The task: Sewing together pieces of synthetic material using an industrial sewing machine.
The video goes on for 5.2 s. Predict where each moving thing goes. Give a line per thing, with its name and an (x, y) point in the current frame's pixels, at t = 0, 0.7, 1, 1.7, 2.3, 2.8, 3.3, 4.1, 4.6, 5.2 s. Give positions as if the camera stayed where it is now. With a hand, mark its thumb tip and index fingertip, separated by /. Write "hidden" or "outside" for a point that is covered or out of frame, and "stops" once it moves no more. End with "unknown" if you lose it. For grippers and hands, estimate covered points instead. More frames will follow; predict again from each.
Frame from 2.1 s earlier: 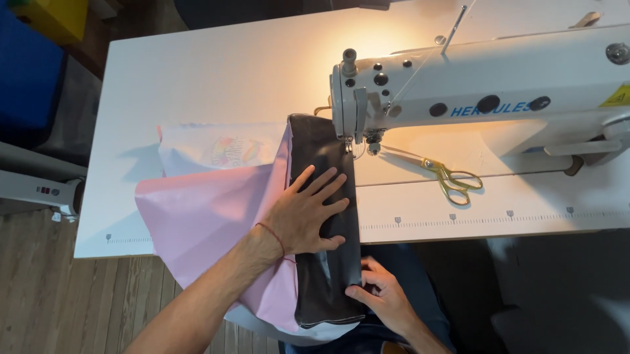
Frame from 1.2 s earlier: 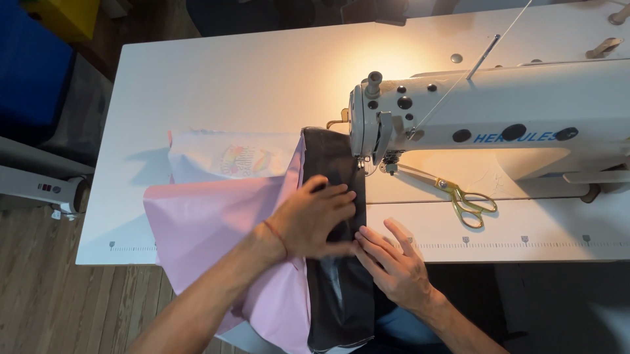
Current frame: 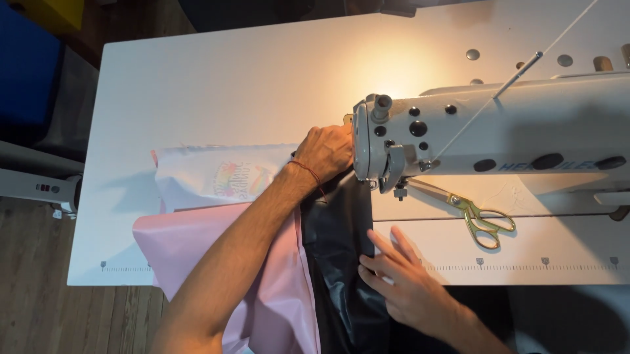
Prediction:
pink, black and white synthetic fabric piece: (276, 246) (277, 245) (277, 244) (279, 238) (280, 227) (282, 216) (284, 205) (285, 196) (260, 192) (261, 190)
left hand: (353, 140)/(345, 142) (351, 145)/(346, 143) (354, 142)/(347, 140) (359, 132)/(347, 135) (355, 118)/(345, 123) (361, 111)/(356, 109) (364, 100)/(353, 104) (369, 102)/(354, 98) (363, 98)/(356, 93) (366, 93)/(358, 93)
right hand: (384, 292)/(363, 269) (380, 290)/(365, 275) (375, 286)/(364, 274) (374, 274)/(367, 260) (374, 261)/(369, 245) (376, 250)/(367, 232) (376, 244)/(367, 224) (377, 239)/(369, 211) (372, 242)/(371, 218) (380, 240)/(374, 216)

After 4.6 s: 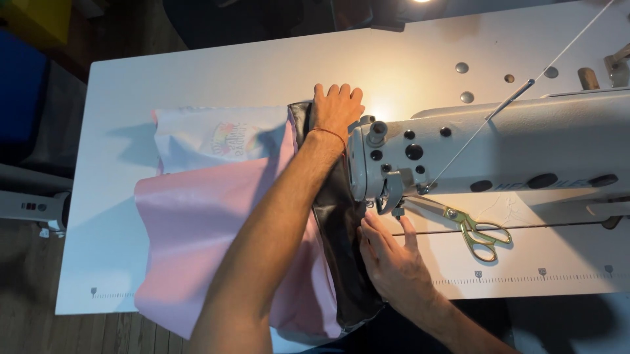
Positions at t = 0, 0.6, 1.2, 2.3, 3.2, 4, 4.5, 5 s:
left hand: (356, 109)/(348, 104) (359, 105)/(351, 104) (356, 97)/(348, 99) (352, 233)/(346, 228) (325, 299)/(324, 271) (352, 293)/(351, 259) (377, 330)/(370, 323) (332, 84)/(316, 71)
right hand: (370, 257)/(368, 233) (377, 256)/(371, 231) (377, 248)/(368, 217) (382, 247)/(376, 211) (338, 315)/(331, 291) (377, 331)/(372, 315) (379, 283)/(366, 249) (360, 265)/(366, 232)

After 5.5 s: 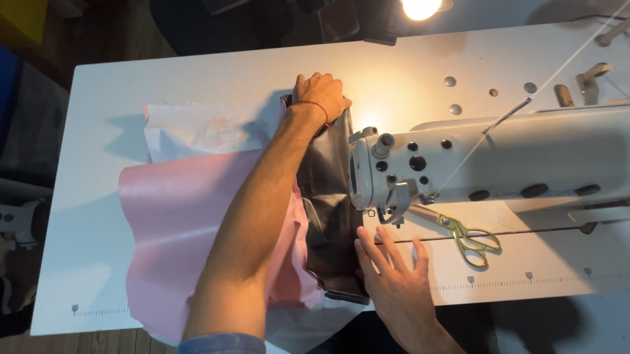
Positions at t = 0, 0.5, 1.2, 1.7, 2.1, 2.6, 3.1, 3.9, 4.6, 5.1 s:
pink, black and white synthetic fabric piece: (236, 202) (229, 202) (234, 190) (235, 183) (237, 177) (237, 176) (232, 176) (239, 199) (247, 198) (247, 191)
left hand: (349, 103)/(334, 100) (347, 98)/(333, 94) (344, 91)/(331, 85) (343, 87)/(331, 79) (340, 84)/(329, 78) (341, 83)/(330, 76) (343, 82)/(332, 68) (334, 267)/(347, 248) (353, 262)/(350, 259) (346, 270)/(342, 262)
right hand: (366, 274)/(364, 239) (369, 276)/(360, 236) (366, 262)/(358, 224) (366, 254)/(357, 217) (368, 250)/(362, 220) (366, 246)/(360, 220) (363, 243)/(358, 218) (370, 282)/(376, 277) (359, 284)/(362, 261) (367, 287)/(367, 257)

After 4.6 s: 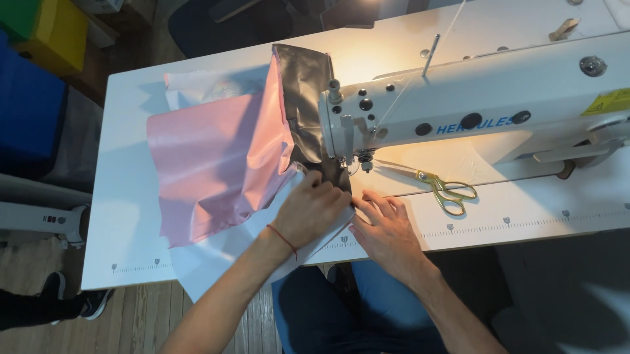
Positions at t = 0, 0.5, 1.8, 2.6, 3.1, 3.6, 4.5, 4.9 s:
pink, black and white synthetic fabric piece: (248, 157) (248, 153) (249, 147) (246, 145) (248, 140) (248, 140) (250, 145) (250, 147)
left hand: (340, 206)/(338, 204) (337, 217)/(333, 210) (326, 184)/(329, 181) (324, 183)/(327, 189) (323, 184)/(329, 185) (335, 208)/(338, 193) (344, 213)/(341, 198) (342, 207)/(331, 184)
right hand: (352, 232)/(353, 212) (360, 235)/(357, 208) (345, 201)/(344, 194) (338, 194)/(339, 187) (340, 194)/(341, 188) (359, 211)/(353, 198) (356, 224)/(351, 190) (357, 216)/(349, 187)

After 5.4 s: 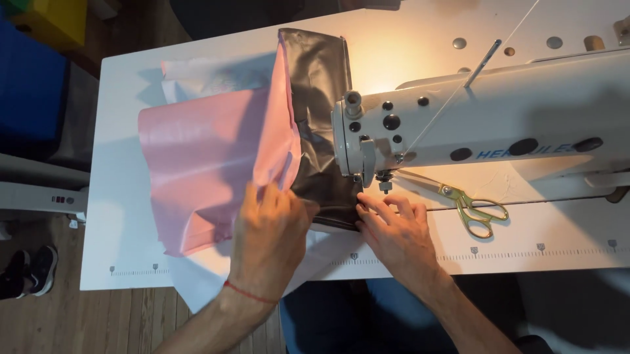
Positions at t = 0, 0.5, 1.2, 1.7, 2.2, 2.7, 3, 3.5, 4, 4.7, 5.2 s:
left hand: (317, 211)/(294, 200) (354, 214)/(342, 174) (342, 224)/(336, 225) (353, 194)/(346, 188) (341, 194)/(333, 188) (300, 176)/(283, 181) (280, 175)/(284, 185) (358, 242)/(355, 195) (364, 241)/(352, 197) (347, 229)/(345, 218) (337, 214)/(347, 207)
right hand: (363, 228)/(362, 208) (365, 205)/(363, 181) (364, 193)/(365, 179) (368, 199)/(366, 181) (363, 186)/(367, 181) (361, 187)/(365, 183) (363, 184)/(365, 176) (365, 181)/(369, 181) (371, 188)/(376, 186) (370, 244)/(374, 223) (355, 227)/(374, 204)

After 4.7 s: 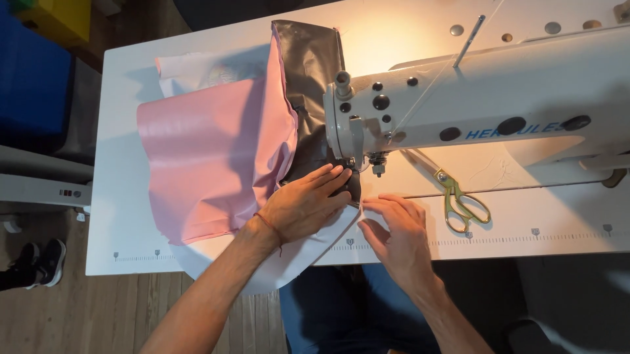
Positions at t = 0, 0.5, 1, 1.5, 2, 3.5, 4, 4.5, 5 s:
pink, black and white synthetic fabric piece: (246, 146) (251, 138) (269, 131) (272, 131) (262, 132) (251, 136) (251, 143) stops
left hand: (339, 211)/(338, 200) (330, 197)/(339, 189) (326, 180)/(338, 173) (330, 179)/(344, 173) (343, 203)/(354, 187) (338, 174)/(333, 169) (311, 178)/(306, 156) (358, 209)/(349, 177) (363, 220)/(350, 180)
right hand: (362, 225)/(365, 204) (348, 209)/(366, 186) (349, 191)/(368, 187) (350, 190)/(364, 186) (360, 210)/(374, 201) (358, 179)/(360, 165) (363, 169)/(361, 164) (360, 161)/(366, 177) (367, 176)/(371, 173)

